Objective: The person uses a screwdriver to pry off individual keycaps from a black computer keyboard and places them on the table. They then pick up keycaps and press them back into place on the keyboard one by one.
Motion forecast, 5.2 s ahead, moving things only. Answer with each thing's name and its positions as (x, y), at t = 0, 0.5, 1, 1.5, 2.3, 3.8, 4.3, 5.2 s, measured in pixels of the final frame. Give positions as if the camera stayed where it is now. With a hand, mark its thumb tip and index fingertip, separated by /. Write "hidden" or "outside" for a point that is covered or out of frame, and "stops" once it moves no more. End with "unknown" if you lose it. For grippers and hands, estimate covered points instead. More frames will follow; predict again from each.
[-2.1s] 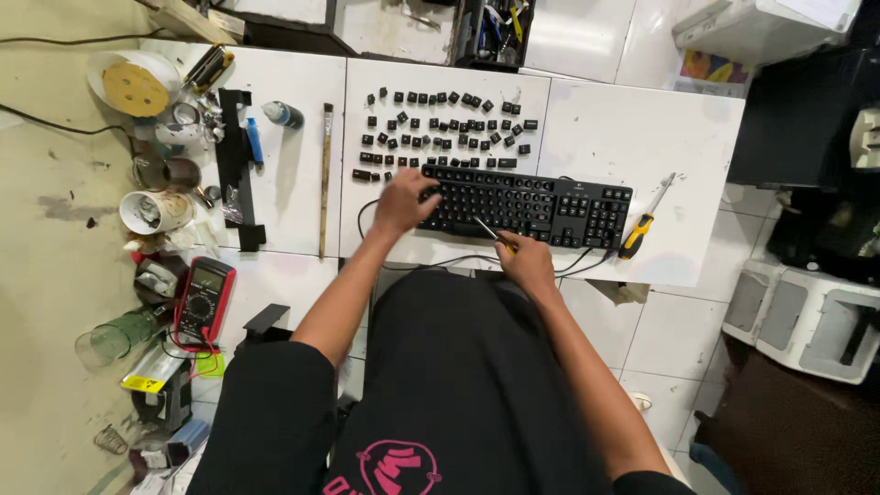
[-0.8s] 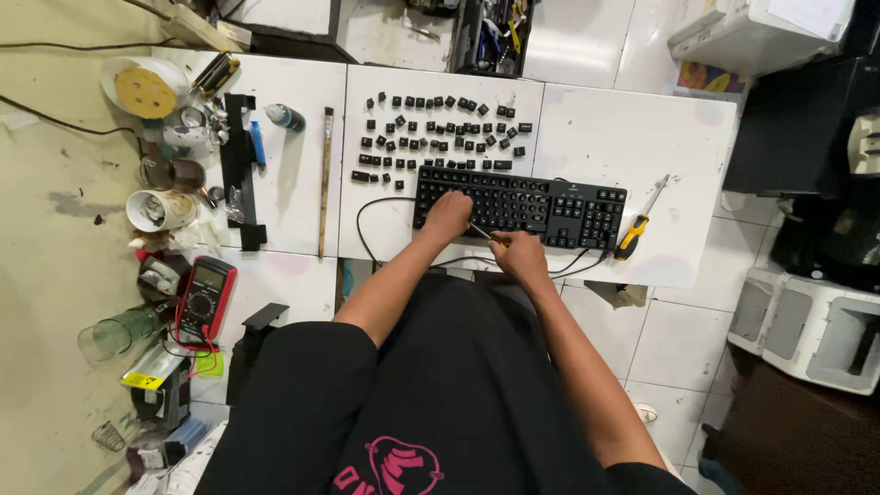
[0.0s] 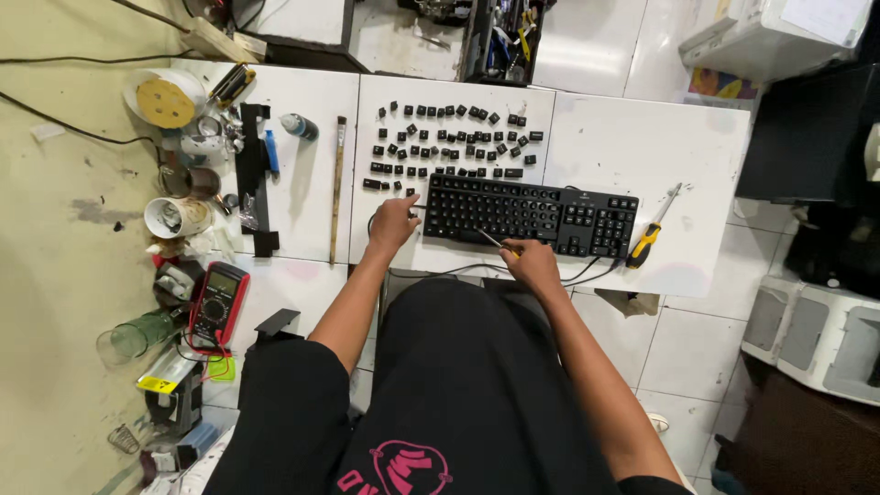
left hand: (417, 222)/(418, 198) (406, 225)/(403, 189) (419, 212)/(414, 203) (418, 189)/(416, 183) (408, 196)/(408, 190) (397, 194)/(396, 183) (396, 192)/(390, 183) (394, 189)/(387, 180)

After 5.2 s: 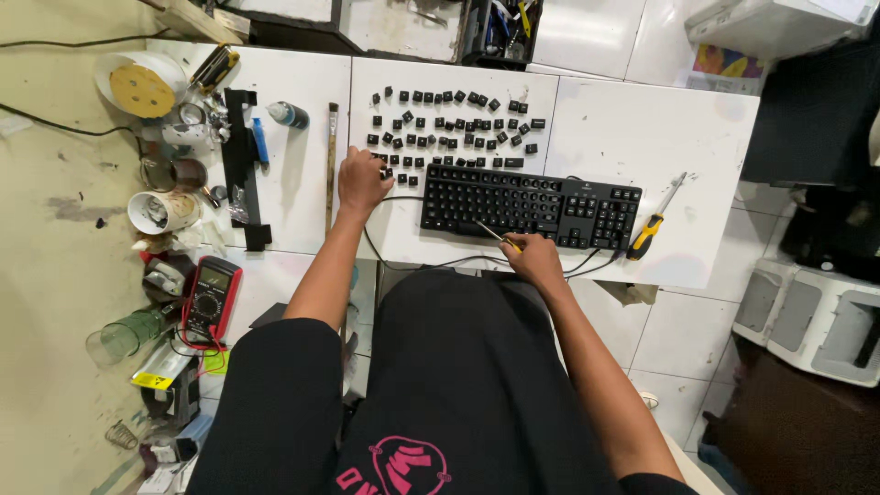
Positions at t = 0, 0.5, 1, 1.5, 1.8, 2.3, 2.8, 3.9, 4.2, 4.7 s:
yellow and black screwdriver: (503, 239) (504, 239) (517, 241) (513, 245) (515, 250) (521, 240) (518, 241) (520, 249) stops
small black keycap: hidden hidden hidden hidden hidden hidden (469, 212) (416, 189) (417, 182) (420, 173)
left hand: (389, 179)/(382, 170) (388, 181)/(386, 172) (433, 194)/(432, 184) (483, 229)/(482, 213) (485, 226)/(479, 215) (486, 226)/(484, 215) (473, 223)/(473, 213) (429, 195)/(426, 188) (422, 184)/(421, 178) (422, 185)/(421, 180)
right hand: (502, 245)/(505, 236) (502, 245)/(504, 236) (517, 250)/(518, 239) (511, 249)/(512, 237) (510, 253)/(512, 239) (515, 245)/(515, 234) (513, 250)/(515, 237) (525, 262)/(529, 253) stops

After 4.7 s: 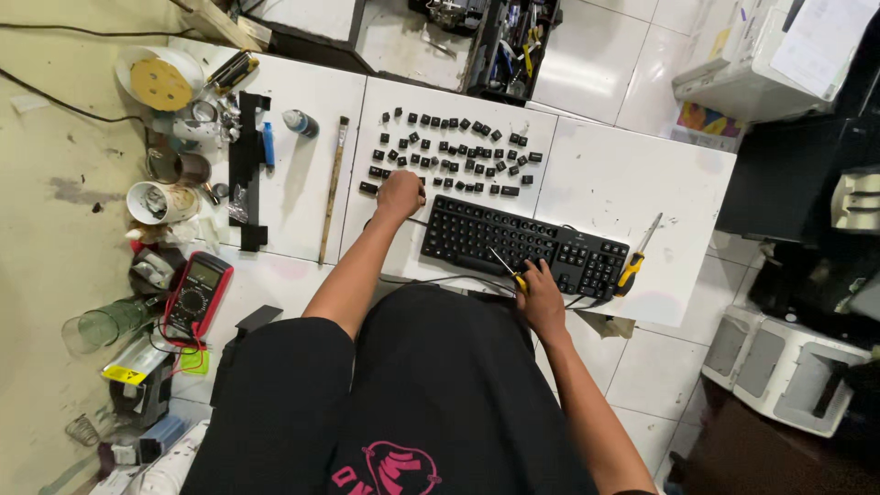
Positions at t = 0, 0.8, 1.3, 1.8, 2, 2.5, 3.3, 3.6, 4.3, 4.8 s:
yellow and black screwdriver: (514, 275) (526, 279) (538, 288) (522, 290) (516, 291) (506, 281) (511, 285) (520, 291) (537, 305) (528, 290)
small black keycap: hidden hidden hidden hidden hidden hidden hidden (462, 222) (434, 190) (432, 199)
left hand: (423, 201)/(422, 197) (473, 253)/(487, 222) (463, 277)/(482, 252) (489, 269)/(489, 256) (487, 266)/(491, 253) (490, 264)/(488, 253) (492, 270)/(492, 261) (471, 230)/(468, 221) (437, 195)/(436, 192) (496, 259)/(498, 248)
right hand: (518, 287)/(523, 280) (523, 289)/(530, 282) (537, 299)/(543, 291) (517, 302)/(522, 285) (516, 299)/(517, 284) (513, 294)/(509, 281) (521, 296)/(514, 293) (522, 304)/(520, 289) (535, 316)/(538, 301) (532, 301)/(529, 287)

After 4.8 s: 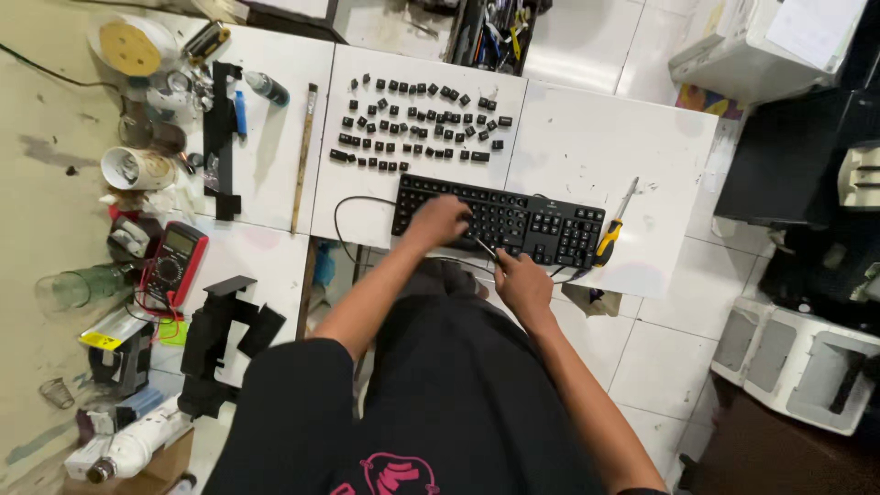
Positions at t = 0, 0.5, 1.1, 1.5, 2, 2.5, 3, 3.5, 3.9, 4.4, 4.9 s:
small black keycap: hidden hidden hidden (469, 219) (443, 194) (405, 171) (421, 169) (418, 176) stops
left hand: (464, 226)/(467, 217) (473, 233)/(473, 229) (471, 242)/(470, 228) (472, 232)/(471, 221) (451, 206)/(450, 194) (408, 172)/(408, 165) (411, 174)/(418, 171) (463, 238)/(465, 226) (476, 247)/(478, 236) stops

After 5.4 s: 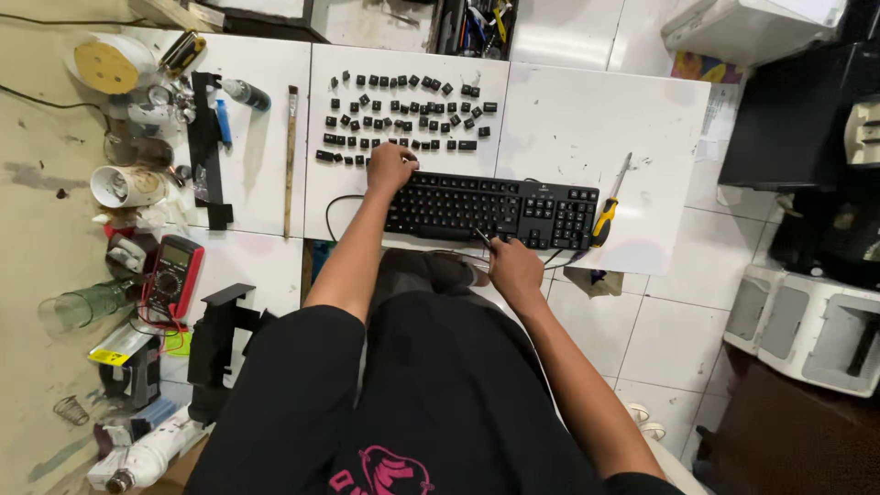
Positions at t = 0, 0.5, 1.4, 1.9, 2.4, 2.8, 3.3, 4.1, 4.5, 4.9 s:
yellow and black screwdriver: (490, 245) (491, 245) (501, 241) (504, 244) (510, 245) (534, 250) (524, 248) stops
small black keycap: (407, 159) (401, 161) (389, 164) stops
left hand: (416, 164)/(415, 160) (406, 161)/(402, 153) (478, 230)/(477, 221) (427, 171)/(424, 167) (422, 160)/(420, 150) (502, 236)/(503, 221) (502, 230)/(498, 224) (507, 227)/(510, 224) (510, 230)/(510, 231) (506, 226)/(509, 223)
right hand: (494, 253)/(493, 251) (493, 254)/(491, 248) (506, 253)/(501, 251) (507, 255)/(503, 244) (511, 258)/(509, 247) (533, 263)/(532, 251) (525, 265)/(526, 254) (527, 270)/(528, 258) stops

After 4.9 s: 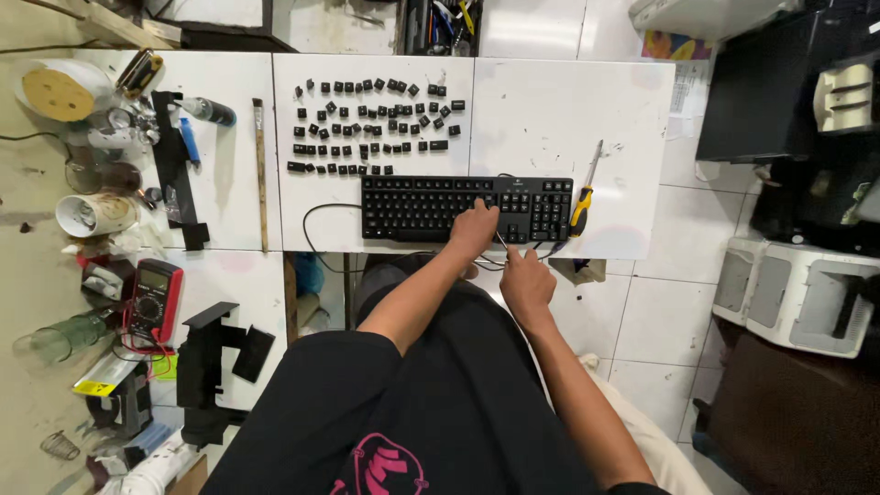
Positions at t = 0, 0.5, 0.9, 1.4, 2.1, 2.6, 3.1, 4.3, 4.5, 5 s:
yellow and black screwdriver: (507, 249) (511, 249) (518, 247) (520, 249) stops
right hand: (508, 265)/(511, 258) (512, 263)/(514, 252) (518, 259)/(521, 245) stops

